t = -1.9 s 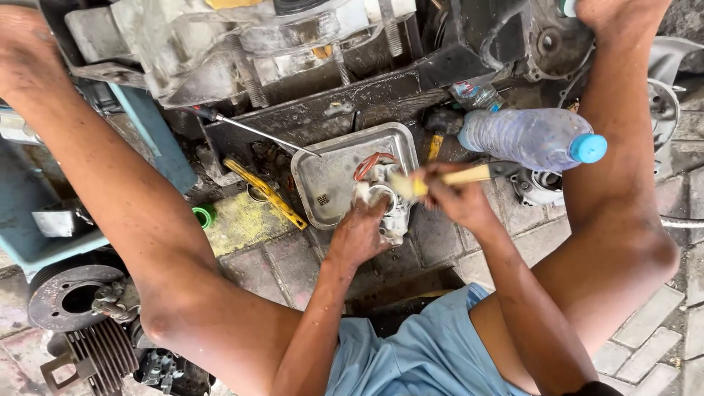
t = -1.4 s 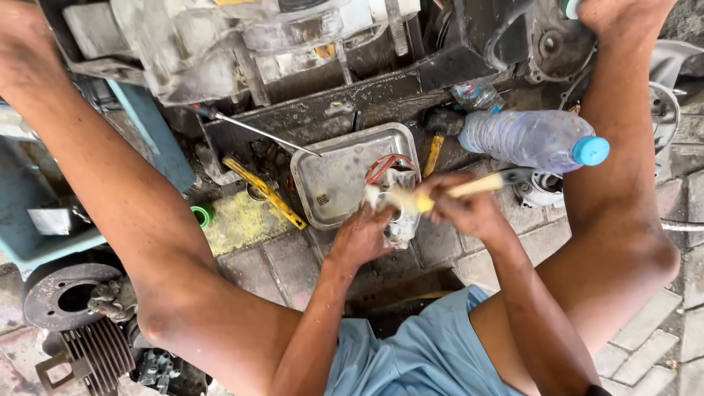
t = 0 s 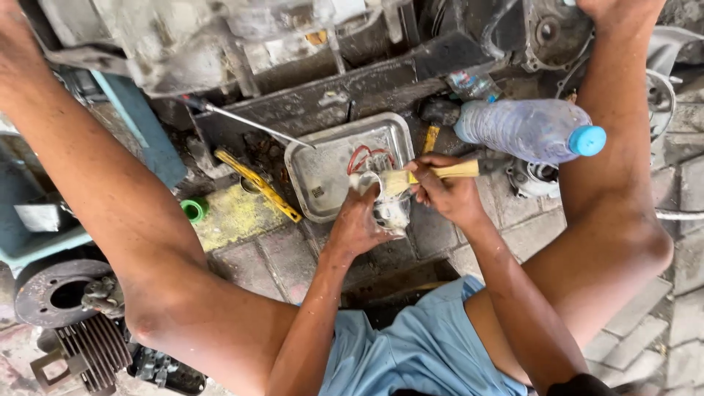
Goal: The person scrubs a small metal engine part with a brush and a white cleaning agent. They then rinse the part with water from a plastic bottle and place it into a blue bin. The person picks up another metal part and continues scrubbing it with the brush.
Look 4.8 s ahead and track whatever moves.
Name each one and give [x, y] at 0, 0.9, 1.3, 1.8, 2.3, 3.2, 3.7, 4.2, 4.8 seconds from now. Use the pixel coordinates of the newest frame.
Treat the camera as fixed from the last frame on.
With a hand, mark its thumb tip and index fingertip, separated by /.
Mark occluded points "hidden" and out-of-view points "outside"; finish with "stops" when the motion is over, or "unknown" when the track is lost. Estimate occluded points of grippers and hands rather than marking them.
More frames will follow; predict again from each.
metal carburetor with red hose: [382, 201] [365, 185] [365, 186] [372, 190] [363, 188] [368, 191] [378, 196] [370, 197] [361, 189]
wooden paintbrush with black tip: [442, 173] [430, 191] [440, 177] [441, 169] [432, 187] [444, 172] [452, 174] [454, 180] [425, 215]
left hand: [409, 236]/[381, 185] [400, 205]/[354, 160] [400, 209]/[352, 166] [402, 222]/[383, 183] [392, 219]/[353, 170] [397, 214]/[370, 177] [401, 221]/[389, 197] [355, 213]/[351, 196] [351, 197]/[360, 185]
right hand: [412, 167]/[407, 174] [402, 190]/[396, 187] [411, 169]/[404, 170] [412, 163]/[410, 173] [384, 195]/[391, 184] [413, 165]/[406, 177] [420, 165]/[416, 174] [423, 178]/[421, 173] [378, 199]/[378, 208]

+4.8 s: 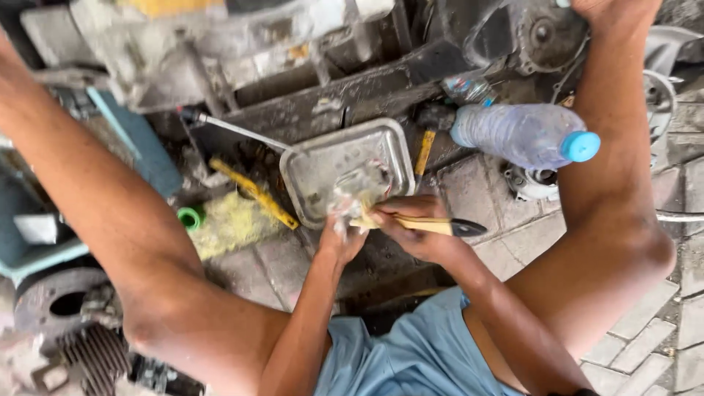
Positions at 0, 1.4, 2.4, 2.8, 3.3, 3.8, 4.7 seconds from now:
metal carburetor with red hose: [359, 196] [351, 187] [372, 194] [387, 211] [396, 213] [403, 212] [374, 205]
wooden paintbrush with black tip: [418, 223] [384, 231] [441, 177] [423, 183] [442, 193] [448, 191] [443, 170]
left hand: [348, 204]/[357, 192] [321, 187]/[355, 177] [397, 216]/[374, 186] [401, 245]/[379, 193] [411, 255]/[387, 178] [401, 234]/[370, 157] [407, 245]/[362, 167]
right hand: [371, 208]/[371, 217] [364, 219]/[357, 207] [415, 160]/[407, 155] [388, 168]/[374, 169] [404, 181]/[398, 176] [410, 185]/[401, 182] [414, 159]/[412, 153]

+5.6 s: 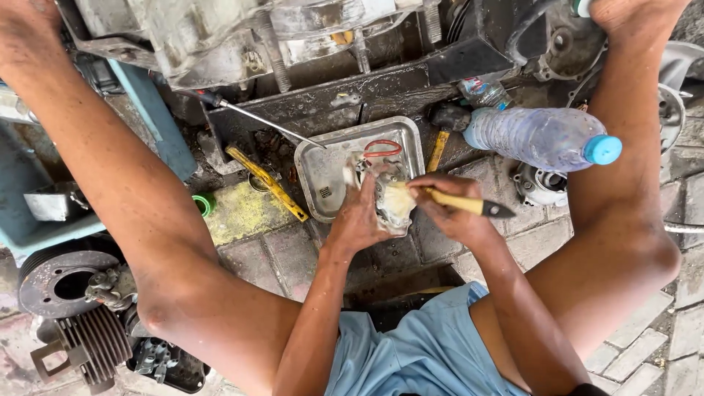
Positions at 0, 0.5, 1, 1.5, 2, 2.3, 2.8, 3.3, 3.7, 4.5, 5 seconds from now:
metal carburetor with red hose: [388, 198] [384, 194] [387, 200] [383, 196] [359, 188] [338, 187] [391, 213] [381, 221] [383, 220] [382, 207] [375, 201]
wooden paintbrush with black tip: [451, 200] [450, 199] [451, 200] [452, 195] [446, 176] [405, 153] stops
large plastic water bottle with blue cap: [539, 137] [539, 137] [539, 137] [539, 137] [539, 137] [539, 137] [534, 145] [538, 141] [528, 173] outside [667, 320]
left hand: [416, 239]/[382, 148] [399, 235]/[380, 160] [419, 238]/[389, 155] [401, 227]/[379, 159] [386, 214]/[332, 151] [361, 204]/[316, 163] [410, 243]/[387, 183] [400, 252]/[383, 192] [411, 245]/[379, 184] [399, 227]/[368, 194] [390, 217]/[359, 191]
right hand: [418, 194]/[407, 189] [423, 191]/[414, 189] [417, 191]/[411, 186] [422, 189]/[416, 183] [420, 174]/[426, 190] [401, 179]/[410, 171] [534, 157]/[486, 158] [535, 129]/[494, 121] [506, 148]/[554, 121] [550, 233]/[676, 212] [552, 234]/[669, 227]

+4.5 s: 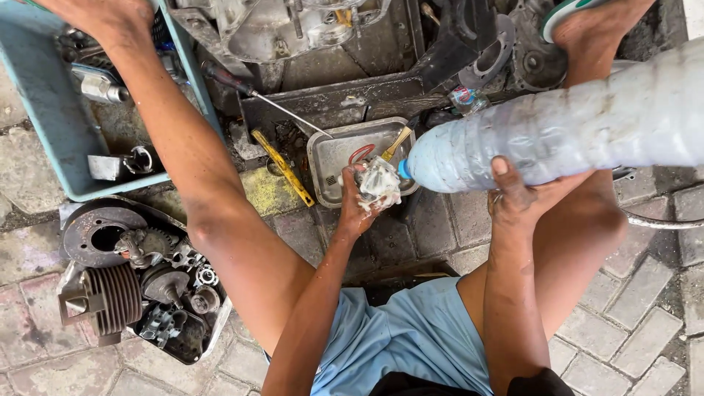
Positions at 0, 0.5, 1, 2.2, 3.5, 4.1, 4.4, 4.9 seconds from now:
large plastic water bottle with blue cap: [567, 130] [544, 138] [545, 149] [509, 159] [522, 151] [527, 151] [524, 148] [519, 146]
left hand: [391, 199]/[366, 172] [385, 193]/[358, 171] [356, 195]/[350, 163] [366, 175]/[353, 173] [372, 181]/[369, 177] [379, 188]/[370, 171] [385, 192]/[374, 172] [389, 189]/[374, 175]
right hand: [503, 160]/[596, 134] [505, 163]/[589, 142] [510, 171]/[602, 153] [467, 196]/[573, 167] [496, 173]/[594, 167] [496, 169]/[603, 170] [495, 170]/[601, 171] [494, 163]/[607, 168]

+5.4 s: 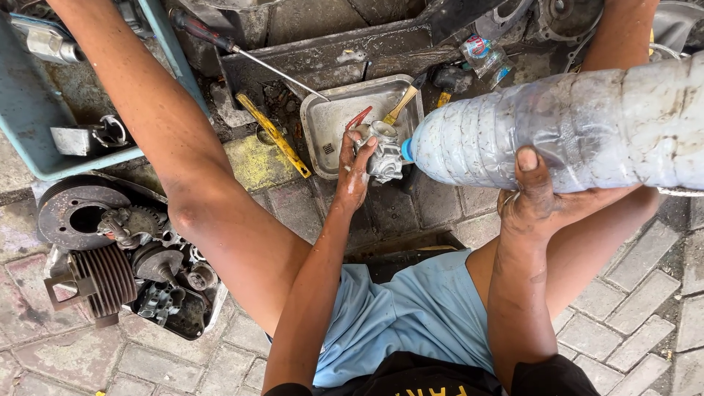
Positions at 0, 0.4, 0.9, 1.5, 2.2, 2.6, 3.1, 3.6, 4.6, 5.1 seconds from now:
metal carburetor with red hose: [382, 153] [376, 151] [369, 146] [371, 140] [370, 141] [375, 140] [373, 140] [373, 140] [385, 149] [389, 150]
large plastic water bottle with blue cap: [572, 132] [567, 136] [561, 141] [555, 137] [552, 131] [554, 129] [559, 126] [556, 122] [552, 125] [561, 122]
left hand: [373, 144]/[359, 143] [366, 145]/[357, 140] [358, 143]/[347, 134] [355, 128]/[370, 127] [354, 130]/[372, 129] [364, 134]/[373, 131] [360, 133]/[369, 128] [359, 134]/[368, 127] [411, 169]/[375, 125] [406, 171]/[380, 129]
right hand: [536, 147]/[654, 141] [533, 156]/[669, 145] [504, 166]/[629, 139] [508, 158]/[628, 153] [511, 144]/[623, 143] [516, 143]/[627, 147] [528, 135]/[647, 151] [545, 130]/[650, 135] [517, 140]/[635, 139] [533, 129]/[651, 139]

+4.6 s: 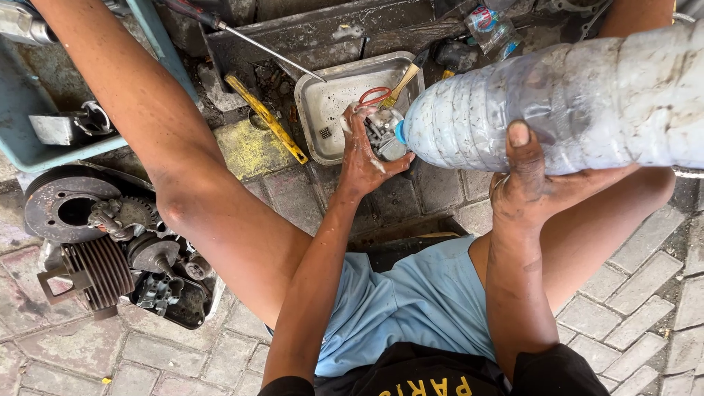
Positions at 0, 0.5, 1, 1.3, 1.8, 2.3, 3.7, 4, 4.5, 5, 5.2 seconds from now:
metal carburetor with red hose: [385, 134] [389, 135] [387, 138] [387, 140] [377, 136] [366, 127] [400, 146] [397, 146] [397, 145] [403, 144] [403, 144]
large plastic water bottle with blue cap: [567, 109] [576, 105] [582, 103] [583, 101] [582, 104] [575, 106] [592, 90] stops
left hand: [412, 155]/[374, 109] [407, 158]/[379, 114] [402, 153]/[375, 114] [398, 151]/[380, 120] [355, 120]/[386, 131] [340, 113]/[375, 117] [409, 165]/[405, 127] [410, 163]/[403, 126] [413, 164]/[402, 125] [415, 174]/[410, 133] [417, 175]/[409, 134]
right hand: [528, 126]/[659, 124] [546, 113]/[676, 124] [552, 111]/[685, 122] [559, 107]/[687, 115] [537, 119]/[662, 136] [498, 129]/[631, 127] [529, 104]/[669, 114] [526, 103]/[668, 114] [532, 101]/[669, 110] [524, 101]/[669, 108] [516, 103]/[660, 111]

